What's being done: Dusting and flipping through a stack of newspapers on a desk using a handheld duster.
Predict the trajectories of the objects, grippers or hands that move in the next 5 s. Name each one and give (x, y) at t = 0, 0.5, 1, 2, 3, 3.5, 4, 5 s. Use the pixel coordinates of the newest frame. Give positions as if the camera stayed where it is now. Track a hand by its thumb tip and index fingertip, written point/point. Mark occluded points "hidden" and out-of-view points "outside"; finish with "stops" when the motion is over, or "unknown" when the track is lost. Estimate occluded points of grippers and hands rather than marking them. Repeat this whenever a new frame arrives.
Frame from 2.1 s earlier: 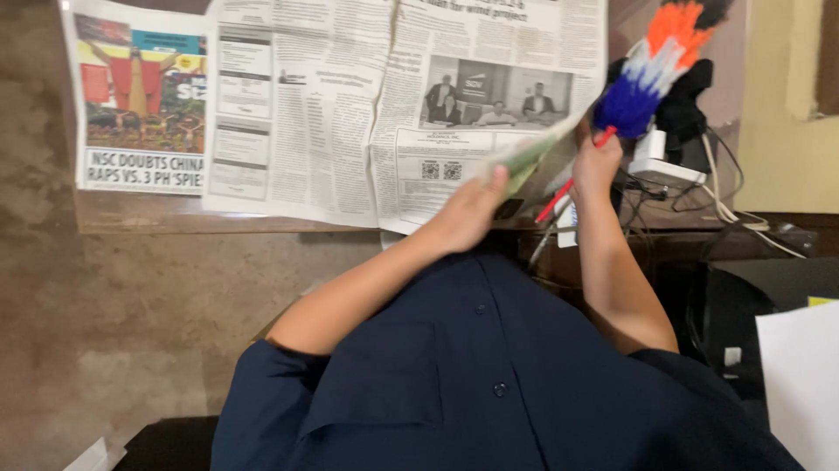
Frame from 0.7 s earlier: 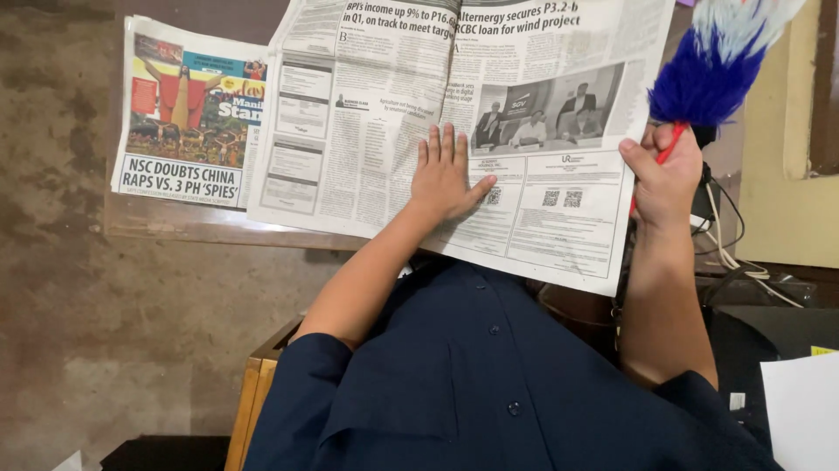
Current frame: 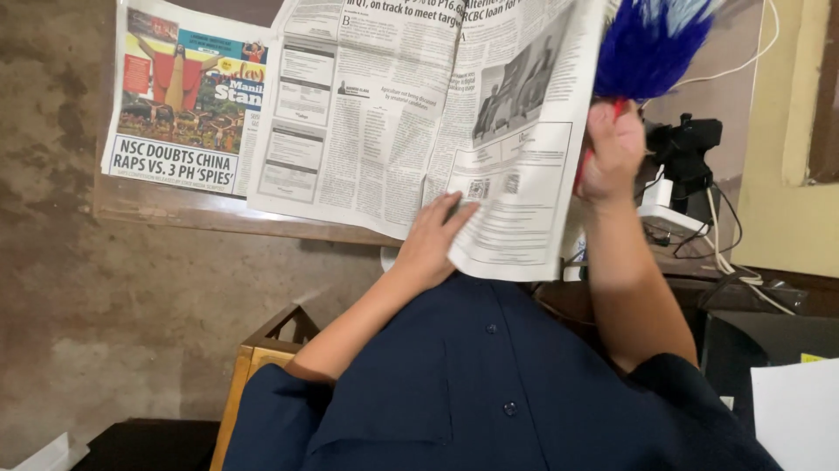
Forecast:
multicolored feather duster with red handle: (671, 13) (565, 64) (557, 63) (488, 86) (492, 114) (449, 173) (613, 108) (678, 127)
Manila Standard newspaper with Pope Francis cover: (448, 85) (457, 96) (439, 107) (441, 115) (441, 119) (445, 109) (450, 109) (459, 107)
left hand: (465, 246)/(478, 201) (386, 199)/(392, 217) (336, 206)/(358, 200) (403, 234)/(406, 243) (395, 235)/(401, 241) (396, 233)/(401, 241) (390, 216)/(355, 216) (501, 249)/(499, 242)
right hand: (595, 110)/(609, 119) (539, 123)/(537, 132) (533, 124)/(530, 133) (504, 148)/(510, 148) (540, 162)/(549, 171) (522, 184)/(520, 185) (612, 184)/(604, 193) (644, 181)/(640, 197)

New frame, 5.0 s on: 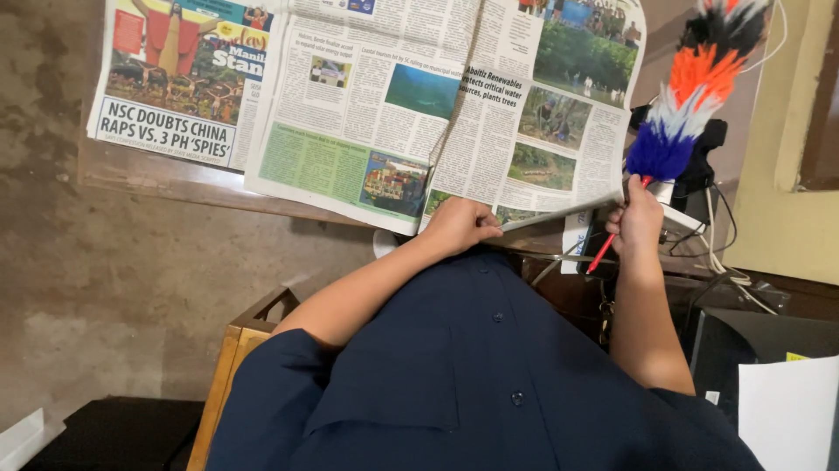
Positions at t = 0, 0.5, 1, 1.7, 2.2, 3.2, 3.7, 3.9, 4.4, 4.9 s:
multicolored feather duster with red handle: (675, 120) (662, 112) (667, 115) (668, 115) (666, 89) (541, 54) (537, 54) (449, 107) (436, 136) (475, 12)
left hand: (496, 235)/(494, 227) (484, 236)/(483, 226) (483, 233)/(480, 223) (484, 201)/(464, 212) (405, 198)/(405, 182) (282, 164)/(271, 165) (238, 178)/(230, 181) (235, 178)/(236, 184) (233, 182)/(238, 187) (270, 185)/(231, 190)
right hand: (639, 174)/(633, 189) (637, 170)/(620, 196) (640, 171)/(625, 195) (618, 169)/(614, 187) (607, 163)/(612, 180) (542, 126)/(532, 138) (538, 130)/(529, 141) (507, 149)/(511, 154) (502, 151)/(516, 162) (512, 102)/(521, 112)

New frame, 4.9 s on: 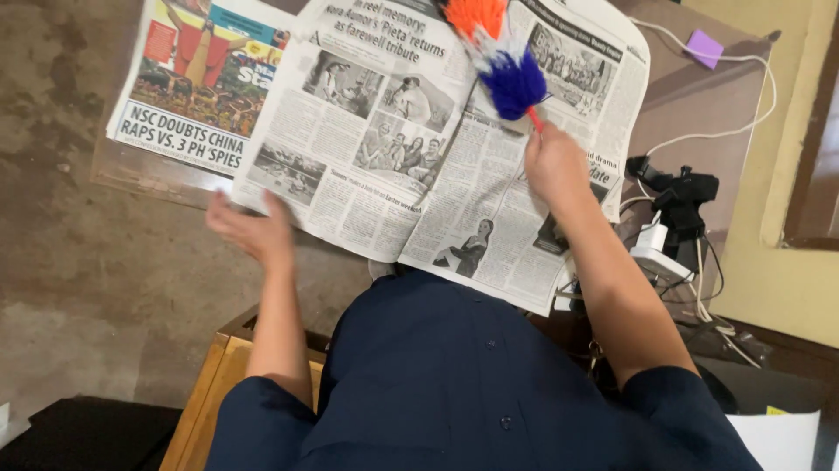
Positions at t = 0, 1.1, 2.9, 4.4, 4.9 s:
multicolored feather duster with red handle: (496, 50) (514, 87) (590, 199) (543, 218) (533, 183)
Manila Standard newspaper with Pope Francis cover: (467, 110) (467, 113) (468, 96) (433, 110) (406, 117)
left hand: (276, 191)/(238, 193) (382, 211)/(368, 184) (487, 204)/(483, 169) (389, 192)/(409, 186) (410, 250)/(395, 240)
right hand: (523, 136)/(530, 145) (567, 153)/(564, 149) (590, 272)/(586, 269) (569, 270)/(569, 264) (538, 236)/(547, 237)

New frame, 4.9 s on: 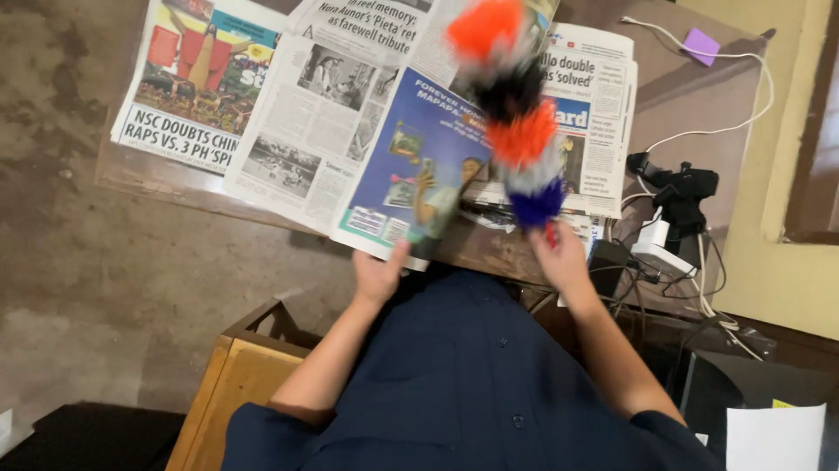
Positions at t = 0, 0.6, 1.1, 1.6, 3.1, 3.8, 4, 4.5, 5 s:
multicolored feather duster with red handle: (530, 177) (572, 121) (560, 123) stops
Manila Standard newspaper with Pope Francis cover: (406, 111) (405, 114) (411, 129) (531, 122) (546, 138) (478, 133) (456, 124) (465, 111) (481, 121)
left hand: (412, 241)/(397, 232) (335, 205)/(330, 197) (451, 288)/(474, 265) (626, 268)/(649, 256) (511, 208)/(520, 181) (485, 192)/(492, 170) (491, 168)/(495, 154) (396, 102)/(448, 120) (457, 139)/(446, 151)
right hand: (536, 230)/(545, 231) (553, 204)/(587, 184) (513, 137)/(506, 142) (657, 109)/(638, 115) (515, 230)/(540, 220) (471, 197)/(479, 167) (436, 172)/(437, 144) (515, 166)/(507, 125) (512, 213)/(516, 200)

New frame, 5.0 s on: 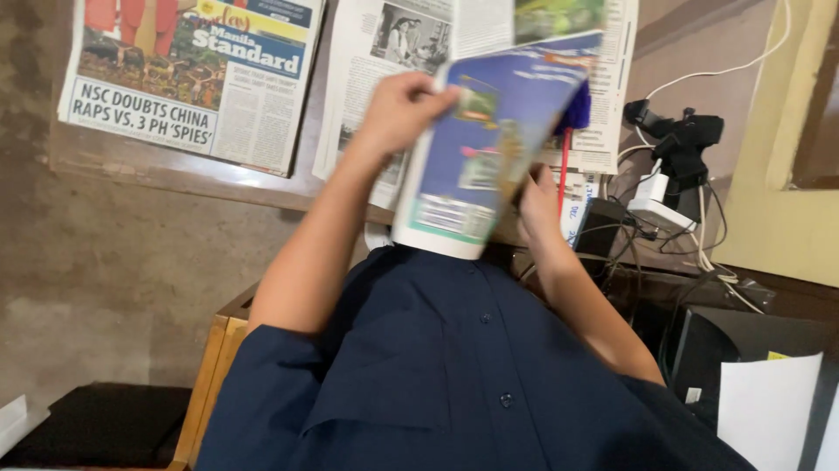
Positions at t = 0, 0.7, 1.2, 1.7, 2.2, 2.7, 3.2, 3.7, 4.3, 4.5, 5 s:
multicolored feather duster with red handle: (579, 89) (579, 89) (579, 89) (579, 89) (579, 89) (579, 89) (579, 89) (578, 180) (660, 94) (448, 165) (608, 126)
Manila Standard newspaper with Pope Francis cover: (478, 72) (442, 61) (442, 65) (430, 87) (436, 136) (482, 62) (430, 50) (419, 48) (500, 148) (500, 148) (389, 75)
left hand: (452, 95)/(439, 111) (336, 93)/(333, 104) (333, 99)/(333, 108) (330, 185)/(318, 213) (305, 202)/(306, 234) (354, 113)/(309, 50) (353, 117)/(340, 126) (548, 154)/(592, 149) (421, 170)/(383, 149) (416, 201)/(413, 204) (300, 128)/(292, 123)
right hand: (516, 175)/(521, 160) (521, 153)/(523, 156) (504, 183)/(510, 168) (520, 246)/(520, 224) (604, 271)/(590, 275) (547, 176)/(577, 114) (507, 195)/(517, 172) (564, 199)/(575, 179) (591, 212)/(601, 205) (514, 231)/(512, 221) (598, 221)/(601, 211)

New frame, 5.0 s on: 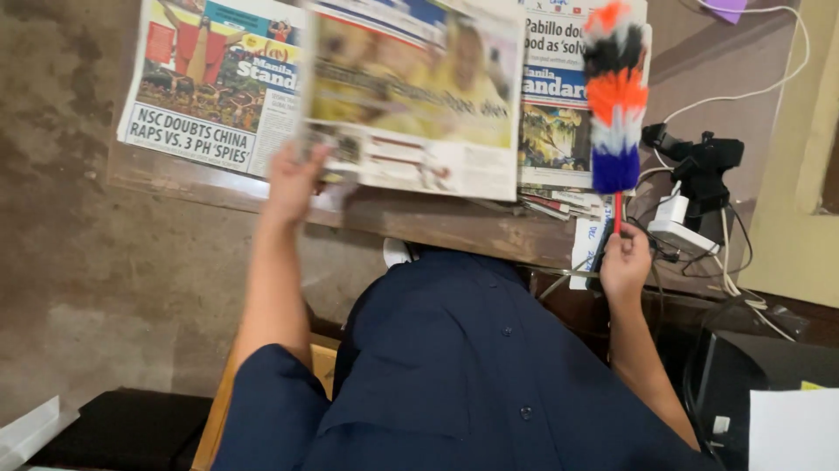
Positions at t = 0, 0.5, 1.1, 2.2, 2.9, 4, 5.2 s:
multicolored feather duster with red handle: (616, 136) (586, 137) (592, 131) (511, 120) (588, 110) stops
Manila Standard newspaper with Pope Francis cover: (409, 94) (249, 70) (245, 77) (232, 67) stops
left hand: (328, 146)/(321, 142) (158, 127)/(160, 113) (173, 137)/(126, 131) (470, 169)/(466, 140) (451, 172)/(445, 165) (443, 149)/(430, 126) (440, 147)/(449, 123)
right hand: (618, 234)/(621, 224) (595, 236)/(600, 223) (604, 234)/(608, 221) (551, 206)/(545, 195) (588, 212)/(589, 186) (579, 213)/(580, 193) (575, 214)/(577, 193)

